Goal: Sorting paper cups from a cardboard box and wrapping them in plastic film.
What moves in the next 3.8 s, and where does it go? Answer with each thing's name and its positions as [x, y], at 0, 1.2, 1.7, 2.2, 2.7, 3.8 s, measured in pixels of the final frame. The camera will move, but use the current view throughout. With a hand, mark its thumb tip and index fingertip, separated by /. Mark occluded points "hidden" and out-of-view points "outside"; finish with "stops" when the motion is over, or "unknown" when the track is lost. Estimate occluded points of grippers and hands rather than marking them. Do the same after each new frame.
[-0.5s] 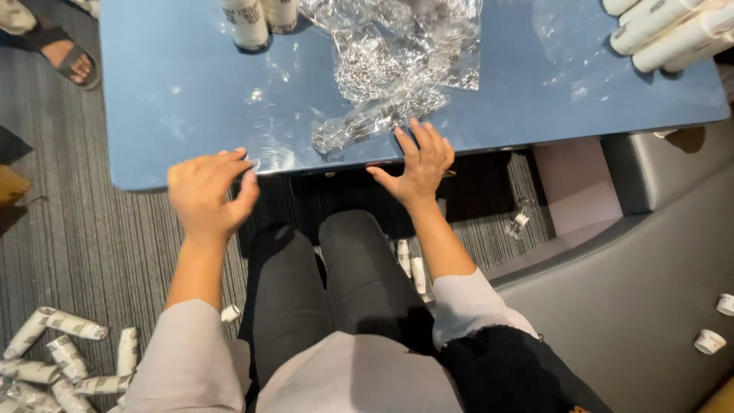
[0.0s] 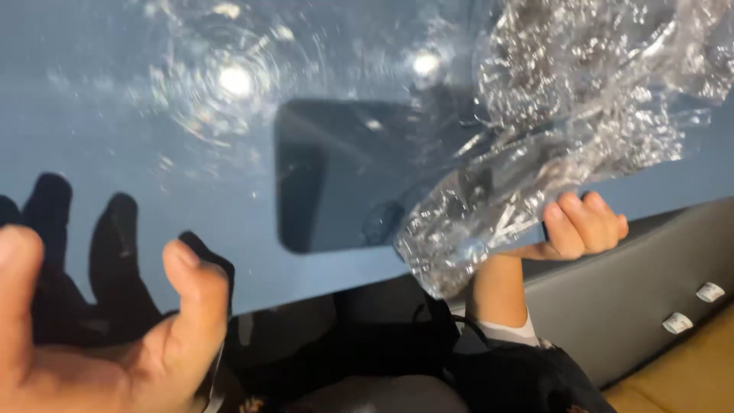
left hand: [172, 253]/[48, 227] [111, 226]/[85, 184] [110, 266]/[104, 231] [125, 244]/[89, 212] [153, 230]/[34, 201] [156, 234]/[140, 214]
right hand: [516, 209]/[552, 210] [510, 182]/[498, 141] [482, 195]/[472, 156] [507, 198]/[500, 160] [568, 215]/[617, 189] [541, 188]/[549, 147]

